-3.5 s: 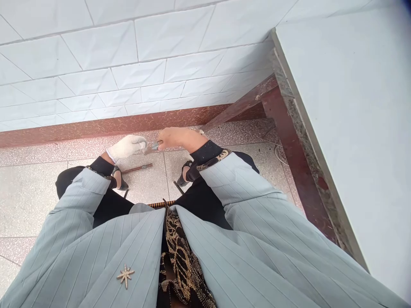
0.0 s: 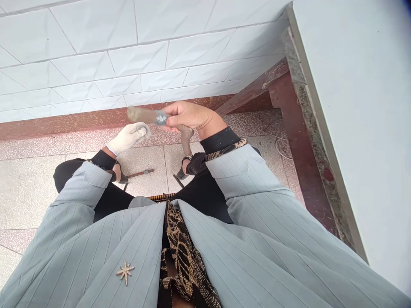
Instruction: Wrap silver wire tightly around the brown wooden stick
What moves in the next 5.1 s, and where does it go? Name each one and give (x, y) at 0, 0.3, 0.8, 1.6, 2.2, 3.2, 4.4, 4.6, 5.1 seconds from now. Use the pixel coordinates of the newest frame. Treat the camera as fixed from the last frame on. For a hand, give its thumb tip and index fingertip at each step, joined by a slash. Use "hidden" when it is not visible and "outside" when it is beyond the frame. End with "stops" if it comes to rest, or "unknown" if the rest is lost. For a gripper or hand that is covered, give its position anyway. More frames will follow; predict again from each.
bent brown wooden stick with wire wrapping: (169, 120) (174, 106) (165, 143) (169, 127) (167, 136) (170, 113) (172, 111) (171, 116) (169, 139)
thin silver wire: (146, 131) (149, 137) (143, 135) (146, 136) (145, 135) (151, 135) (150, 141) stops
left hand: (149, 130)/(148, 137) (151, 139)/(150, 144) (143, 135)/(144, 139) (148, 137)/(147, 142) (147, 135)/(146, 139) (153, 135)/(155, 141) (150, 141)/(150, 145) (150, 144)/(149, 147) (146, 142)/(147, 142)
right hand: (154, 121)/(159, 125) (159, 109)/(166, 112) (162, 151)/(163, 152) (166, 133)/(168, 134) (161, 145)/(162, 144) (158, 116)/(165, 120) (160, 112)/(166, 116) (163, 121)/(166, 122) (167, 145)/(172, 146)

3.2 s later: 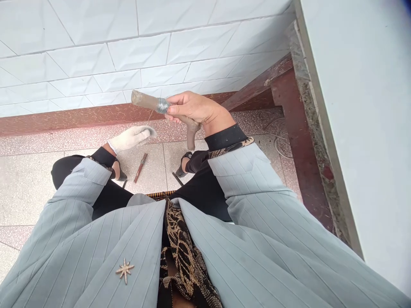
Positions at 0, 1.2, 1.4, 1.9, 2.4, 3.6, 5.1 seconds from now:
bent brown wooden stick with wire wrapping: (171, 110) (172, 107) (171, 113) (168, 136) (168, 128) (165, 141) (165, 130)
thin silver wire: (150, 132) (149, 138) (150, 140) (149, 139) (152, 137) (144, 135) hidden
left hand: (152, 132)/(154, 138) (149, 138)/(149, 142) (150, 141)/(148, 144) (145, 139)/(146, 139) (148, 135)/(150, 137) (146, 135)/(147, 138) (148, 136)/(148, 141)
right hand: (159, 112)/(165, 117) (160, 108)/(166, 113) (163, 118)/(166, 119) (167, 142)/(172, 143) (158, 135)/(165, 136) (161, 150)/(165, 148) (156, 135)/(161, 135)

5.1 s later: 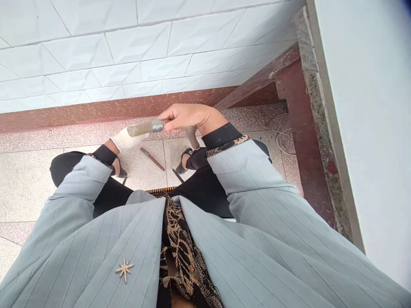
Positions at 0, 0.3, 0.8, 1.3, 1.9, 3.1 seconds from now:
bent brown wooden stick with wire wrapping: (165, 125) (168, 103) (167, 142) (165, 123) (166, 140) (166, 144)
right hand: (156, 131)/(161, 131) (154, 98)/(162, 105) (167, 150)/(169, 148) (159, 132)/(161, 132) (165, 146)/(168, 146) (166, 148)/(170, 148)

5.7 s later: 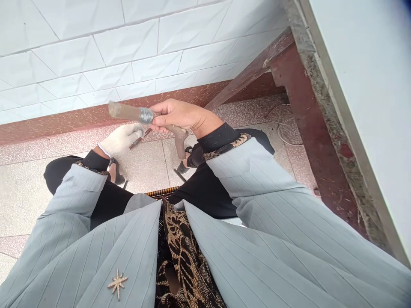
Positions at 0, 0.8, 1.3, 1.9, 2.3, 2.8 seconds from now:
bent brown wooden stick with wire wrapping: (155, 119) (161, 121) (165, 117) (162, 129) (159, 125) (161, 118)
thin silver wire: (139, 132) (145, 139) (142, 132) (148, 143) (143, 135) (149, 143)
left hand: (139, 133)/(143, 136) (146, 142)/(142, 147) (143, 134)/(145, 138) (148, 145)/(145, 148) (143, 134)/(142, 140) (149, 144)/(148, 149)
right hand: (146, 126)/(149, 127) (159, 128)/(158, 128) (155, 127)/(161, 127) (161, 135)/(162, 134) (155, 135)/(158, 136) (157, 125)/(159, 123)

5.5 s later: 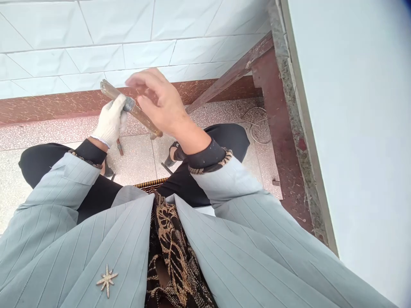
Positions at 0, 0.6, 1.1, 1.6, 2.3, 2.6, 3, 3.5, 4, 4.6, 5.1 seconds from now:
bent brown wooden stick with wire wrapping: hidden (146, 95) (152, 109) (151, 109) (150, 108) (154, 101) (151, 123) (150, 103) (152, 117) (151, 125) (152, 120)
thin silver wire: hidden (131, 113) (135, 119) (142, 132) (135, 119) (143, 131) (137, 127) (137, 121) (138, 127) (137, 124) (140, 127)
right hand: (134, 109)/(126, 100) (138, 99)/(137, 100) (140, 116)/(151, 120) unknown

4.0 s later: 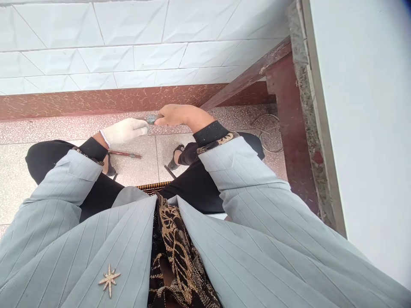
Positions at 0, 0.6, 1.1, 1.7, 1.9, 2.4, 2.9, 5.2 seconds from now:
bent brown wooden stick with wire wrapping: (159, 118) (158, 126) (159, 121) (164, 94) (169, 91) (159, 132) (158, 104) (162, 116)
left hand: (148, 130)/(143, 137) (146, 127)/(144, 132) (148, 133)/(145, 139) (149, 128)/(149, 135) (153, 134)/(152, 139) (144, 125)/(142, 132) unknown
right hand: (156, 125)/(163, 126) (153, 133)/(163, 132) (155, 128)/(163, 129) (159, 99)/(164, 107) (158, 89)/(164, 98) (156, 136)/(165, 137) (153, 111)/(162, 115) (157, 126)/(169, 125)

